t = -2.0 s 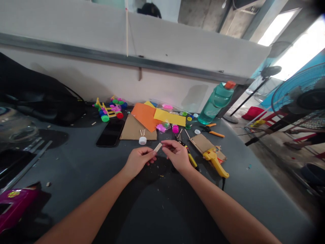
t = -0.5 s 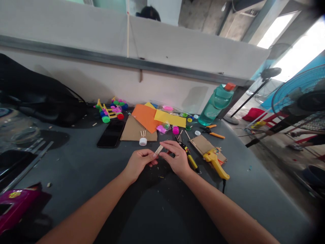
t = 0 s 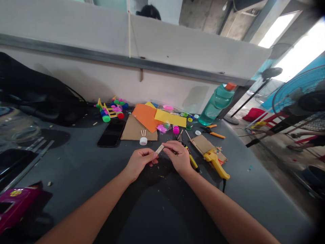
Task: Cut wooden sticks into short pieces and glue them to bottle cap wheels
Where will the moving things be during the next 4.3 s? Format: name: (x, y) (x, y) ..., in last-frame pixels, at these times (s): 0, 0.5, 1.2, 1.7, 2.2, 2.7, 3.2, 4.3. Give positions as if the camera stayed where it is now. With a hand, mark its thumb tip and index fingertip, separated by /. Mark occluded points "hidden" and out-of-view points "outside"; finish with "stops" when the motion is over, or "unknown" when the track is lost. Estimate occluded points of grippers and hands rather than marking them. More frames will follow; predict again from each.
left hand: (158, 154)/(158, 157) (158, 155)/(158, 159) (157, 154)/(157, 158) (155, 150)/(155, 154) (153, 149)/(153, 150) (154, 151)/(152, 153) (153, 149)/(152, 151) (154, 149)/(154, 153)
right hand: (166, 149)/(162, 144) (166, 149)/(161, 146) (166, 149)/(161, 146) (165, 148)/(163, 145) (165, 148)/(163, 146) (163, 152)/(164, 152) (162, 152)/(161, 146) (162, 149)/(163, 146)

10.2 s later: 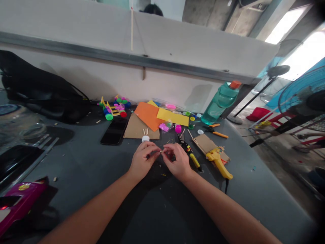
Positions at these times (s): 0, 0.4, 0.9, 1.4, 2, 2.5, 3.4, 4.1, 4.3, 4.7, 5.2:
bundle of short wooden sticks: (161, 152) (160, 153) (160, 156) (163, 152) (163, 151) (163, 151) (173, 139) (166, 142) (165, 142) (164, 142) (161, 145)
left hand: (159, 153)/(160, 152) (159, 152)/(159, 153) (161, 153)/(159, 155) (157, 148)/(159, 146) (158, 150)/(159, 148) (157, 149)/(155, 156) (148, 143)/(149, 141) (157, 153)/(157, 152) (155, 151)/(158, 149) (153, 147)/(158, 142) (157, 149)/(159, 148)
right hand: (165, 154)/(163, 147) (164, 153)/(163, 150) (163, 152)/(163, 147) (166, 149)/(165, 144) (167, 148)/(164, 145) (167, 148)/(164, 146) (178, 141)/(177, 139) (170, 144)/(170, 143) (170, 144)/(170, 143) (169, 144)/(168, 143) (166, 145)/(162, 149)

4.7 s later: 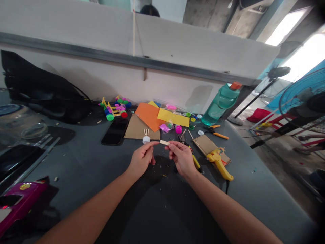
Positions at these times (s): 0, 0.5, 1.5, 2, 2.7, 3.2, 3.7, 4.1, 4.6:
bundle of short wooden sticks: (165, 143) (162, 145) (162, 152) (162, 151) (161, 152) (160, 152) (161, 154) (160, 152) (159, 151)
left hand: (153, 148)/(158, 143) (157, 149)/(160, 149) (159, 151)/(159, 156) (158, 149)/(160, 156) (156, 152)/(157, 157) (156, 151)/(156, 158) (158, 152)/(160, 160) (157, 149)/(158, 158) (155, 147)/(157, 156)
right hand: (170, 145)/(168, 144) (167, 146)/(163, 150) (165, 150)/(161, 147) (165, 151)/(163, 147) (166, 148)/(163, 149) (166, 149)/(164, 152) (166, 151)/(164, 154) (166, 149)/(164, 152) (164, 150)/(162, 151)

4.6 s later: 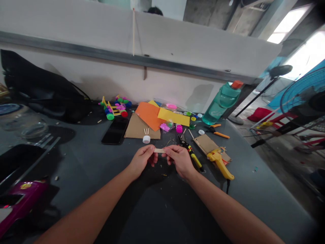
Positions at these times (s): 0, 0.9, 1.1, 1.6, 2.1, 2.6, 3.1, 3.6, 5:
left hand: (155, 147)/(157, 155) (155, 145)/(157, 154) (155, 145)/(158, 153) (156, 147)/(159, 152) (156, 146)/(159, 152) (156, 146)/(158, 154) (158, 148)/(159, 157) (150, 147)/(152, 143) (162, 153)/(163, 146)
right hand: (165, 150)/(162, 151) (165, 146)/(159, 144) (165, 147)/(159, 144) (164, 147)/(160, 146) (165, 145)/(160, 145) (167, 145)/(161, 144) (170, 142)/(161, 145) (159, 151)/(158, 155) (164, 147)/(160, 152)

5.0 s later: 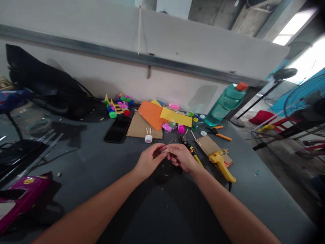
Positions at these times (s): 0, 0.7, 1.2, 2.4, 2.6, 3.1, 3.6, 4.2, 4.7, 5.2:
bundle of short wooden sticks: (166, 151) (160, 150) (162, 149) (159, 146) (158, 147) stops
yellow and black shears: (189, 147) (189, 147) (187, 150) (181, 162) (180, 162) (180, 161) (180, 162) (184, 158) (181, 162) (180, 163)
left hand: (165, 153)/(165, 146) (162, 152)/(162, 151) (163, 151)/(163, 150) (161, 148)/(160, 149) (160, 148)/(159, 149) (160, 149)/(159, 149) stops
right hand: (166, 147)/(163, 151) (185, 134)/(180, 134) (177, 162)/(194, 147) (189, 179)/(182, 160) (189, 177)/(183, 158) (189, 176)/(182, 158) (188, 177)/(182, 159) (191, 175)/(186, 157) (189, 178)/(184, 161) (188, 179)/(182, 165)

